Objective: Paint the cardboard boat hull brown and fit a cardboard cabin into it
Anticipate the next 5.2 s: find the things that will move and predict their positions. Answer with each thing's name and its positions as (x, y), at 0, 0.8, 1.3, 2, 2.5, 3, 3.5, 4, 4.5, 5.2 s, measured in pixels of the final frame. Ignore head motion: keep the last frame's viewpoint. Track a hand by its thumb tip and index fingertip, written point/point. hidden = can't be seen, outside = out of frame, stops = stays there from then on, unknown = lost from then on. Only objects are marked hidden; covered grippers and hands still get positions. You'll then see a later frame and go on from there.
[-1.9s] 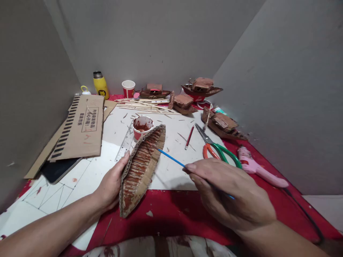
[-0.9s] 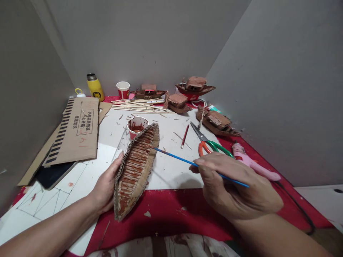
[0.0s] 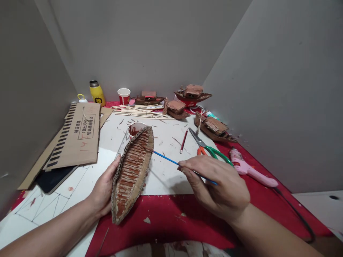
blue paintbrush: (181, 166) (174, 158) (175, 175) (165, 173) (168, 184) (171, 185) (171, 187) (158, 191) (157, 206) (166, 194)
right hand: (186, 169)/(178, 171) (184, 169)/(175, 167) (183, 176)/(177, 176) (174, 173)/(169, 175) (171, 183)/(165, 186) (175, 185)/(167, 187) (174, 189)/(167, 191) (162, 196)/(156, 198) (163, 205)/(155, 208) (171, 191)/(166, 196)

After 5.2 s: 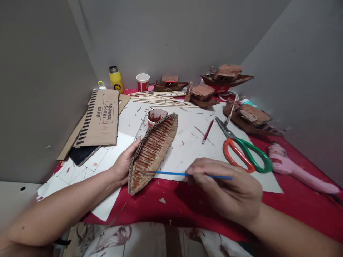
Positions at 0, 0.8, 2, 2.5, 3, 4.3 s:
cardboard boat hull: (152, 152) (152, 150) (152, 151) (148, 154) (150, 156) (150, 160)
blue paintbrush: (188, 174) (185, 188) (180, 185) (195, 157) (208, 153) (210, 152)
left hand: (141, 139)/(154, 141) (140, 138)/(152, 138) (139, 138)/(149, 141) (138, 138)/(153, 141) (141, 140)/(150, 140) (143, 142)/(158, 149)
right hand: (193, 172)/(189, 175) (193, 188)/(186, 192) (188, 186)/(183, 192) (197, 161)/(192, 163) (211, 154)/(209, 156) (210, 155)/(208, 157)

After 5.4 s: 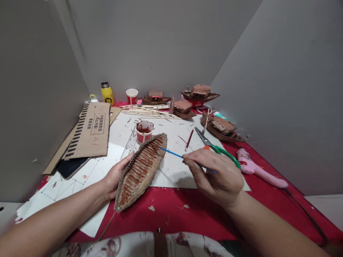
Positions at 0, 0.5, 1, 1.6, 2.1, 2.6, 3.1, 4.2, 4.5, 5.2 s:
cardboard boat hull: (140, 172) (140, 172) (140, 170) (135, 161) (108, 138) (104, 136) (89, 131) (78, 126) (83, 128) (86, 129)
blue paintbrush: (186, 159) (183, 158) (187, 155) (197, 152) (181, 143) (150, 123) (152, 122) (120, 96) (122, 97) (119, 94)
red paper cup of brown paint: (144, 131) (144, 131) (144, 131) (144, 131) (144, 131) (144, 131) (140, 136) (115, 102) (117, 100) (118, 97)
left hand: (135, 155)/(147, 159) (135, 155)/(147, 158) (133, 153)/(146, 157) (129, 148)/(144, 153) (97, 130)/(116, 127) (93, 128)/(112, 124) (77, 123)/(95, 116) (61, 119)/(79, 110) (67, 118)/(83, 111) (70, 120)/(89, 114)
right hand: (186, 161)/(183, 163) (186, 160)/(182, 163) (189, 159)/(186, 161) (201, 154)/(199, 154) (188, 147)/(182, 141) (153, 122)/(156, 104) (139, 141)/(148, 112) (112, 100)/(117, 94) (114, 102)/(123, 89) (113, 102)/(117, 100)

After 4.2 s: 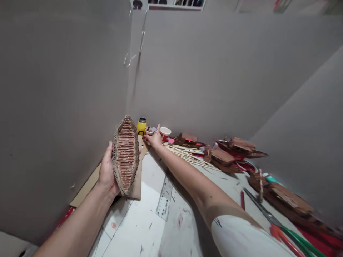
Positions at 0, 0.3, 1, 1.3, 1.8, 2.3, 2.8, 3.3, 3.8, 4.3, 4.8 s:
cardboard boat hull: (126, 156) (130, 159) (133, 161) (137, 157) (204, 185) (275, 211) (222, 240) (224, 247) (221, 245) (215, 239) (215, 236)
left hand: (114, 145)/(131, 140) (118, 146)/(134, 142) (122, 148)/(139, 146) (121, 145)/(135, 144) (211, 180)/(198, 164) (283, 210)/(238, 172) outside/(216, 223) outside/(222, 203) (210, 256)/(219, 209) outside/(208, 202) (198, 243)/(209, 204)
right hand: (147, 132)/(153, 128) (148, 134)/(159, 124) (150, 135)/(152, 133) (150, 160)/(147, 167) (228, 230)/(199, 175) outside/(270, 186) outside/(223, 225) outside/(218, 218) outside/(213, 227) outside/(213, 222) outside/(222, 225)

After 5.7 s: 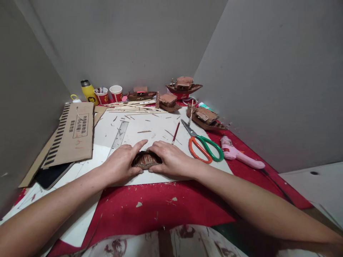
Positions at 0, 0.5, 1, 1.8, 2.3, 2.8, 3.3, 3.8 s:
cardboard boat hull: (146, 161) (145, 162) (144, 161) (149, 142) (148, 142) (150, 150) (150, 153) (97, 124)
left hand: (140, 169)/(145, 141) (140, 174)/(145, 143) (126, 153)/(124, 142) (109, 119)/(115, 118) (127, 132)/(129, 129) (127, 134)/(129, 131) (127, 134)/(134, 132) (81, 110)/(102, 108)
right hand: (149, 169)/(147, 155) (153, 173)/(145, 147) (163, 169)/(154, 144) (162, 154)/(161, 131) (157, 158)/(158, 132) (160, 151)/(157, 143) (156, 146)/(157, 154) (106, 107)/(109, 115)

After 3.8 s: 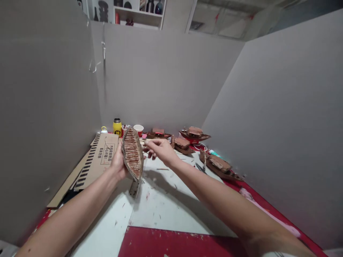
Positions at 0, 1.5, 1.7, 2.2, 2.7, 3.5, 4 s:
cardboard boat hull: (133, 153) (118, 148) (127, 152) (139, 166) (140, 170) (142, 175) (147, 184)
blue paintbrush: hidden (148, 127) (165, 146) (169, 149) (170, 149) (185, 147) (181, 154)
red paper cup of brown paint: (126, 128) (139, 132) (156, 152) (160, 153) stops
left hand: (123, 140)/(140, 142) (107, 140)/(120, 138) (118, 141)/(130, 140) (133, 151)/(146, 156) (135, 153)/(147, 157) (137, 156)/(149, 162) (142, 160)/(151, 166)
right hand: (144, 142)/(143, 148) (141, 132)/(145, 113) (157, 151)/(157, 129) (160, 155)/(159, 134) (168, 152)/(165, 148) (194, 141)/(189, 146) (192, 150)/(186, 153)

